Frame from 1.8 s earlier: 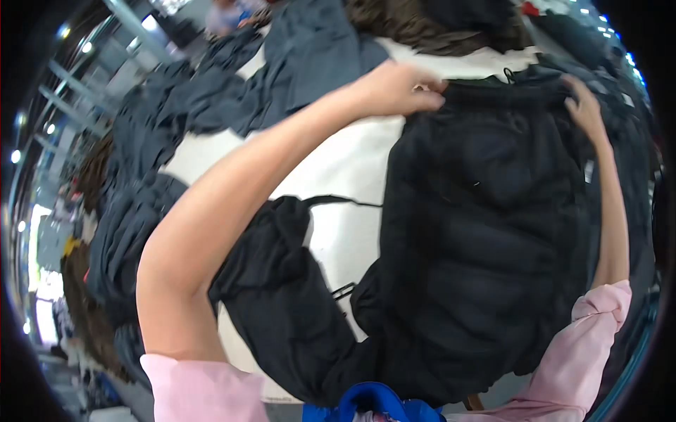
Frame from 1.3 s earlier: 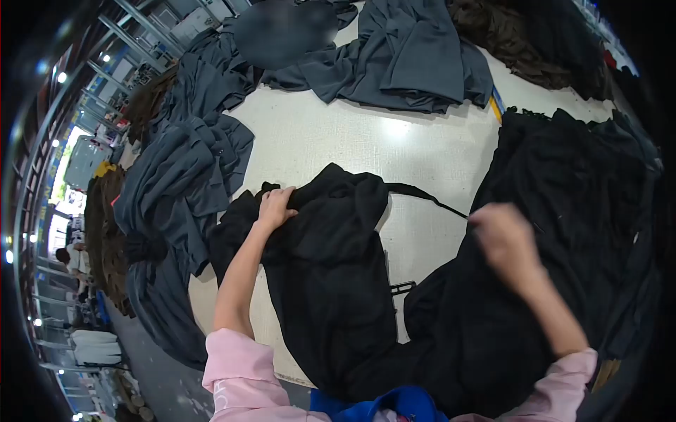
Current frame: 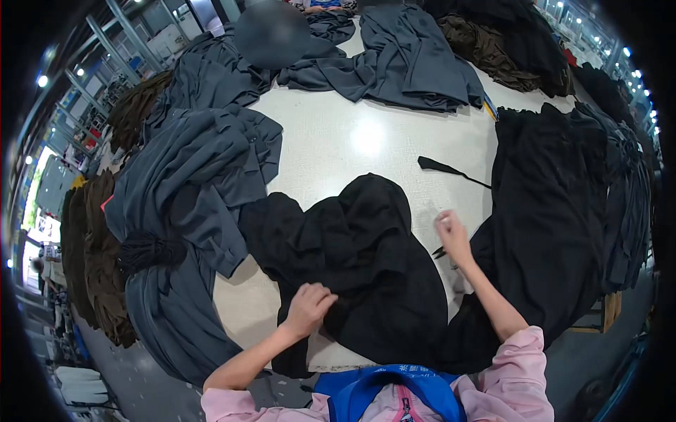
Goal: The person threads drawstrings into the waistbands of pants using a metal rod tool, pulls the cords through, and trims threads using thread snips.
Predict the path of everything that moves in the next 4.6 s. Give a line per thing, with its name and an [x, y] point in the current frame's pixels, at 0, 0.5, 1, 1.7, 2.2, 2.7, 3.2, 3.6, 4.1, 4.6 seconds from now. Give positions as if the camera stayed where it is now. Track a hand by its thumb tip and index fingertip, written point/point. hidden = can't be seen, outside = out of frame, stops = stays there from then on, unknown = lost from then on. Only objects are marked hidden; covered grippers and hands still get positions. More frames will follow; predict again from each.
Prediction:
black pants: [354, 264] [340, 271] [327, 281] [327, 281] [335, 276] [326, 281] [348, 282] [323, 289] [308, 286] [304, 282]
metal threading rod: [449, 248] [403, 285] [414, 298] [448, 273] [394, 316] [399, 305] [417, 292] stops
black thread snips: [440, 252] [440, 252] [440, 252] [440, 252] [440, 252] [440, 252] [444, 249] [461, 224] [305, 312] [298, 306]
left hand: [332, 306]/[336, 298] [308, 289]/[310, 278] [267, 275]/[258, 267] [298, 347]/[293, 349] [274, 285]/[264, 278] [273, 296]/[275, 296] [277, 302]/[279, 302] [277, 303]/[280, 303] [275, 307]/[280, 305] [276, 310]/[280, 306]
right hand: [435, 225]/[437, 224] [401, 272]/[395, 261] [409, 275]/[407, 265] [452, 248]/[448, 250] [407, 298]/[402, 277] [415, 279]/[415, 268] [453, 251]/[448, 242] [458, 233]/[462, 234] [305, 312]/[311, 328] [294, 300]/[305, 320]

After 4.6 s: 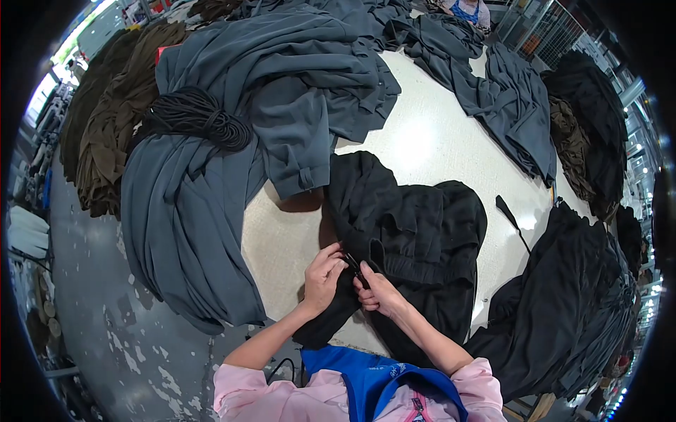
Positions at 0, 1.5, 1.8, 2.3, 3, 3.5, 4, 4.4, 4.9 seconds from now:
black pants: [412, 251] [450, 280] [427, 285] [430, 287] [430, 289] [450, 298] [455, 305] [459, 312] [444, 308]
metal threading rod: [509, 304] [509, 304] [509, 304] [509, 304] [509, 304] [508, 311] [522, 309] [539, 305] [521, 315]
black thread snips: [356, 269] [501, 210] [457, 248] [470, 258] [486, 268] stops
left hand: [341, 263]/[345, 262] [348, 222]/[354, 204] [309, 254]/[313, 245] [331, 266]/[337, 254] [331, 267]/[334, 255] [346, 286]/[343, 265] unknown
right hand: [363, 262]/[361, 287] [480, 224]/[491, 230] [437, 263]/[452, 261] [451, 269]/[462, 267] [483, 274]/[493, 270] [466, 310]/[471, 309] unknown

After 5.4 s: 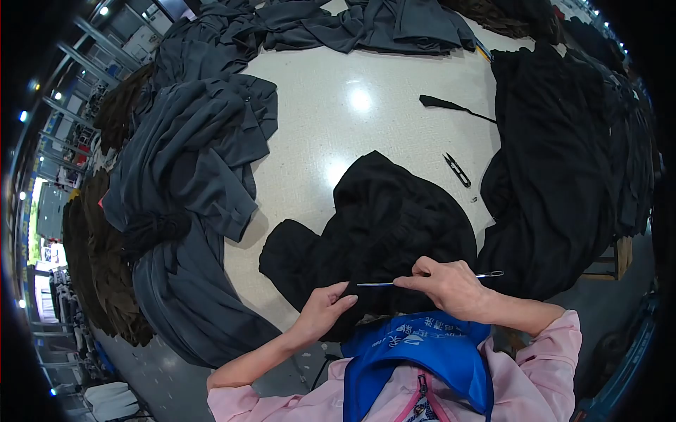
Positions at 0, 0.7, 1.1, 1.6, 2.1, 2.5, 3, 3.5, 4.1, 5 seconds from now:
black pants: [375, 243] [380, 241] [365, 236] [365, 232] [386, 233] [384, 234] [389, 240] [382, 239] stops
metal threading rod: [428, 281] [422, 278] [379, 315] [415, 306] hidden hidden hidden hidden [406, 229] [406, 229]
black drawstring: hidden hidden hidden hidden hidden hidden hidden hidden [298, 237] [471, 206]
left hand: [359, 296]/[363, 298] [367, 289]/[368, 289] [379, 291]/[375, 293] [370, 301]/[358, 286] [385, 306]/[373, 295] [354, 306]/[337, 290] [352, 257]/[345, 250] [168, 223]/[164, 220] [432, 306]/[439, 300] [275, 206]/[284, 205]
right hand: [424, 287]/[402, 281] [404, 287]/[397, 285] [424, 283]/[409, 268] [436, 288]/[433, 289] [426, 303]/[411, 286] [446, 287]/[445, 285] [392, 254]/[398, 248] [391, 228]/[396, 223] [445, 193]/[439, 210] [589, 204]/[585, 206]

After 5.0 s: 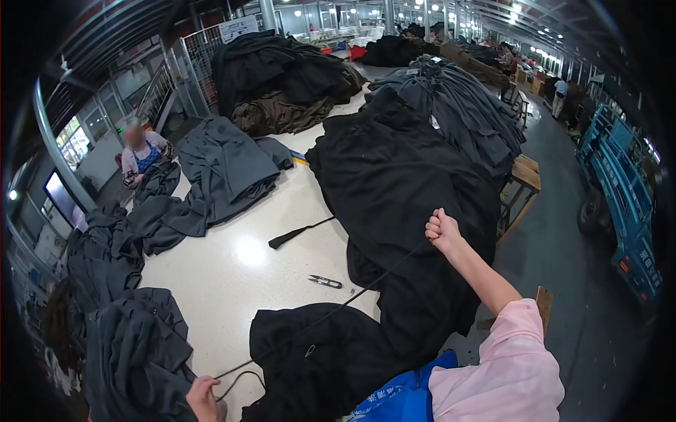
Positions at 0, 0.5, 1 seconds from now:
black drawstring: [327, 313] [246, 292] [247, 292]
left hand: [211, 388]/[215, 385] [290, 386]/[282, 377] [293, 389]/[282, 379]
right hand: [439, 205]/[435, 213] [351, 357]/[359, 370] [338, 363]/[345, 373]

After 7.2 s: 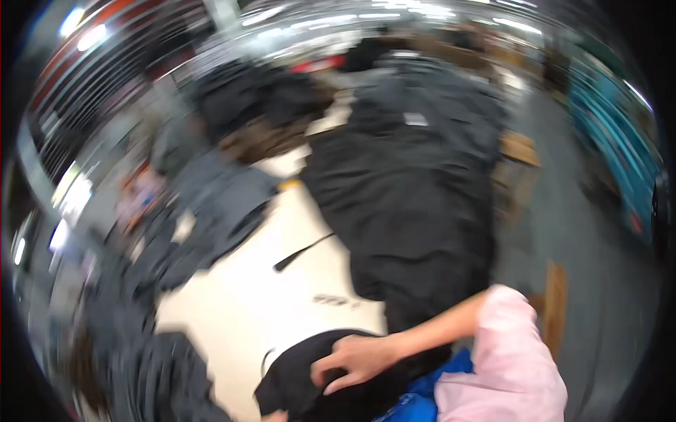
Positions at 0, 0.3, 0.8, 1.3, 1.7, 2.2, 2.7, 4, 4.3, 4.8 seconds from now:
black pants: [317, 380] outside [305, 418] [311, 411] [302, 411] [322, 399] [313, 400] [340, 384] [336, 388] [324, 400]
black drawstring: [266, 357] outside [235, 386] [228, 383] [224, 382] [222, 387] [218, 381] [258, 358] [259, 356] [228, 363]
left hand: [294, 421]/[293, 416] [306, 413]/[290, 417] [285, 418]/[274, 407] outside/[270, 421] outside [291, 417]/[282, 415] [237, 405]/[243, 407] [307, 406]/[311, 401] [297, 421]/[291, 417] [353, 419]/[327, 418]
right hand: [332, 392]/[324, 381] [325, 381]/[323, 375] [313, 371]/[311, 361] [333, 372]/[322, 367] [323, 405]/[309, 403] [327, 371]/[317, 359] [356, 341]/[353, 336] [300, 411]/[301, 399] [339, 380]/[358, 372] [303, 367]/[311, 395]

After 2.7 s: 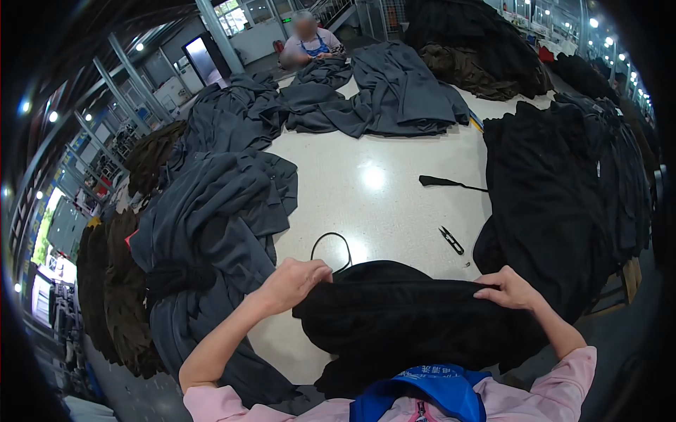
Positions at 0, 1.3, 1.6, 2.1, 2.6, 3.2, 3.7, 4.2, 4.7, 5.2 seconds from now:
black pants: [401, 316] [432, 321] [413, 320] [397, 323] [387, 314] [384, 316] [383, 315] [381, 315] [371, 315] [372, 322]
black drawstring: [333, 234] [405, 243] [393, 241] [355, 224] [363, 224] [367, 223] [370, 224] [366, 225] [342, 218] [324, 227]
left hand: [328, 271]/[326, 274] [386, 317]/[396, 316] [354, 323]/[355, 316] [403, 359]/[386, 341] [429, 378]/[413, 365] [432, 366]/[415, 353] [439, 380]/[421, 367] [437, 383]/[421, 371] [440, 384]/[425, 374] [421, 349]/[411, 349]
right hand: [477, 295]/[474, 289] [396, 321]/[395, 308] [427, 316]/[435, 321] [405, 280]/[388, 309] [402, 255]/[389, 266] [398, 263]/[387, 274] [390, 271]/[383, 281] [391, 263]/[391, 276] [396, 301]/[410, 302] [406, 283]/[423, 293]

